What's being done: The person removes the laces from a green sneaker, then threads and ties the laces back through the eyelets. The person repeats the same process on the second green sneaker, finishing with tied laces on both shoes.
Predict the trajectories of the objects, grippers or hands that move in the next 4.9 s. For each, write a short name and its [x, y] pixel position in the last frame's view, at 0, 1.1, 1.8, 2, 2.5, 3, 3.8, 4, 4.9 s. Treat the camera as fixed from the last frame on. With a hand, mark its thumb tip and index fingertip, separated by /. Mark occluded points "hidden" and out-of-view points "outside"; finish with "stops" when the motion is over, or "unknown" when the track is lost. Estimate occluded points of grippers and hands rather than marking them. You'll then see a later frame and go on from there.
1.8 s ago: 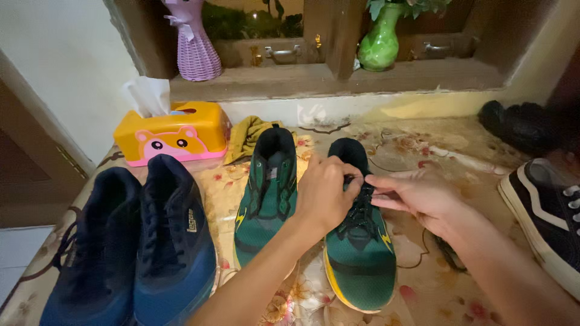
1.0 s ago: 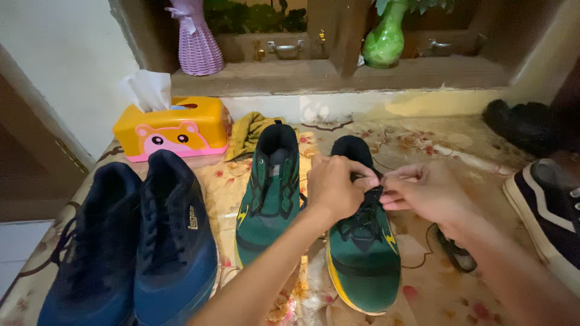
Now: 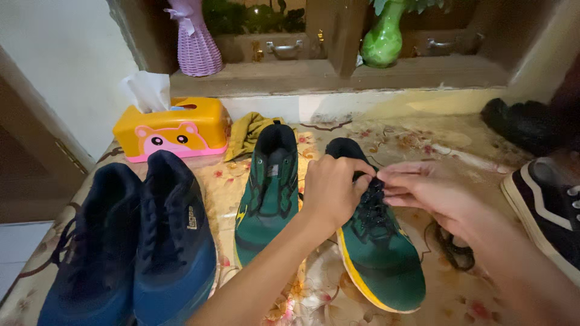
black shoelace: [372, 205] [362, 200] [367, 202] [368, 201] [365, 198] [371, 206] [360, 206] stops
left hand: [368, 179]/[369, 176] [345, 193]/[355, 169] [353, 197]/[353, 174] [352, 195]/[357, 168] [346, 183]/[348, 172] [359, 205]/[343, 183] [344, 182]/[335, 181] [345, 182]/[340, 181] [345, 193]/[330, 192]
right hand: [386, 176]/[382, 179] [423, 162]/[414, 159] [381, 174]/[382, 177] [378, 170]/[378, 168] [372, 181]/[364, 172] [365, 190]/[376, 178] [366, 192]/[369, 184] [365, 187]/[367, 181] [365, 179]/[356, 181]

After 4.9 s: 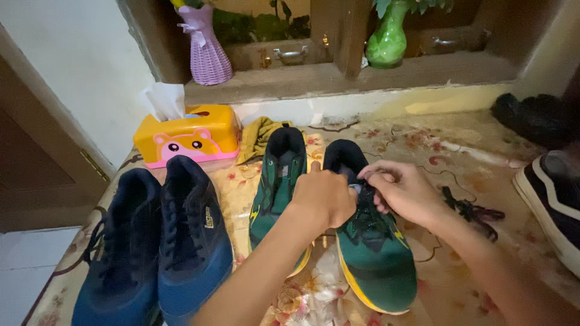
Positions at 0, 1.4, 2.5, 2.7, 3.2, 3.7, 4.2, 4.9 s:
green sneaker with yellow sole: [372, 232] [349, 221] [347, 224] [347, 224] [347, 226] [348, 224] [351, 222] [351, 227]
black shoelace: [367, 208] [354, 203] [354, 200] [354, 199] [359, 195] [356, 196] [347, 198] [348, 201]
left hand: [353, 192]/[339, 192] [367, 192]/[357, 172] [363, 199]/[353, 168] [363, 199]/[355, 162] [361, 199]/[350, 173] [363, 197]/[356, 167] [322, 144]/[327, 140] [324, 141]/[327, 132]
right hand: [372, 177]/[363, 180] [367, 166]/[362, 169] [352, 151]/[347, 139] [354, 158]/[353, 158] [366, 158]/[365, 156] [364, 161]/[357, 161] [346, 174]/[349, 165] [373, 123]/[362, 125]

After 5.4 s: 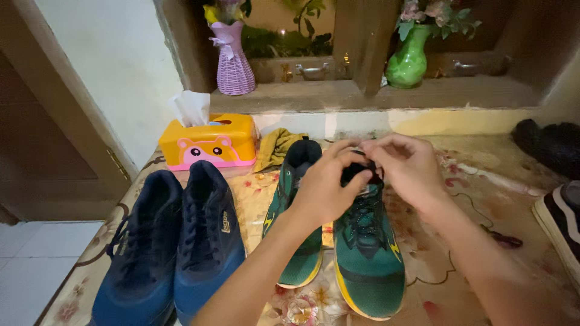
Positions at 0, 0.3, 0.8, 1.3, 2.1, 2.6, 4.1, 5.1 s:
green sneaker with yellow sole: [367, 240] [369, 240] [368, 238] [379, 239] [381, 240] [381, 241] [362, 249] [378, 222]
black shoelace: [365, 213] [366, 208] [367, 219] [374, 214] [373, 218] [390, 203] stops
left hand: [371, 175]/[367, 157] [370, 174]/[351, 170] [360, 203]/[357, 184] [374, 203]/[366, 188] [348, 177]/[343, 165] [350, 177]/[347, 175] [314, 202]/[302, 185] [275, 219]/[276, 198]
right hand: [371, 149]/[366, 153] [370, 146]/[365, 148] [363, 192]/[361, 186] [379, 186]/[365, 180] [372, 176]/[370, 165] [366, 203]/[366, 191] [335, 222]/[332, 187] [305, 230]/[305, 209]

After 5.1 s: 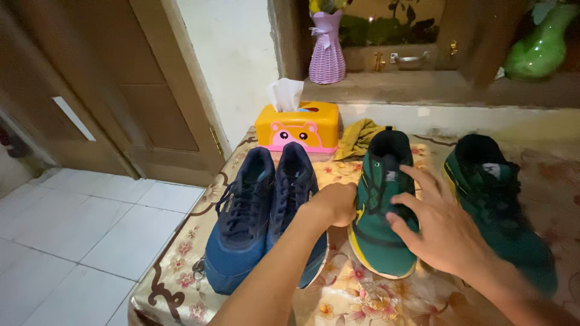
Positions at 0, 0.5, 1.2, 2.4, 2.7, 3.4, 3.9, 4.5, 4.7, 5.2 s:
green sneaker with yellow sole: [494, 213] [494, 213] [494, 213] [517, 229] [503, 224] stops
green sneaker with yellow sole: [383, 205] [386, 211] [383, 178] [429, 156] [430, 192] [402, 198] stops
black shoelace: outside outside outside outside outside [441, 147] [428, 171] [451, 205] [462, 181] [451, 160]
left hand: [352, 207]/[355, 187] [385, 213]/[362, 157] [356, 158]/[342, 129] [435, 181]/[377, 149] [430, 211]/[386, 172] [459, 165]/[426, 117] [370, 150]/[381, 130] [416, 161]/[426, 150] [444, 163]/[469, 144] [373, 153]/[389, 151]
right hand: [390, 220]/[392, 200] [388, 173]/[381, 159] [376, 136]/[377, 120] [490, 174]/[486, 157] [557, 226]/[560, 199] [455, 126]/[449, 111] [489, 162]/[482, 152] [447, 175]/[453, 168] [453, 177]/[431, 186] [523, 159]/[519, 165]

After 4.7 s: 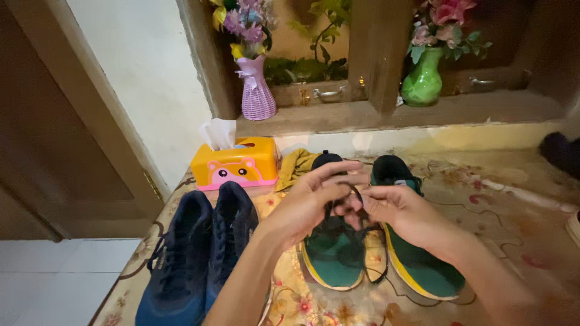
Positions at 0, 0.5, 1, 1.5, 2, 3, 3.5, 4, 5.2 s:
black shoelace: [357, 208] [355, 187] [346, 197] [356, 214] [339, 195] [364, 235] [352, 207] [364, 251] [363, 255]
left hand: [346, 191]/[364, 172] [296, 185]/[310, 181] [342, 195]/[347, 186] [339, 202]/[348, 191] [263, 173]/[272, 164] [352, 215]/[348, 189] [322, 200]/[333, 202] [341, 219]/[329, 213] [342, 231]/[337, 224]
right hand: [360, 200]/[346, 210] [412, 177]/[412, 180] [361, 193]/[357, 197] [380, 188]/[374, 192] [395, 200]/[406, 209] [379, 207]/[381, 220] [385, 200]/[389, 201] [360, 220]/[356, 217] [346, 227]/[350, 218]

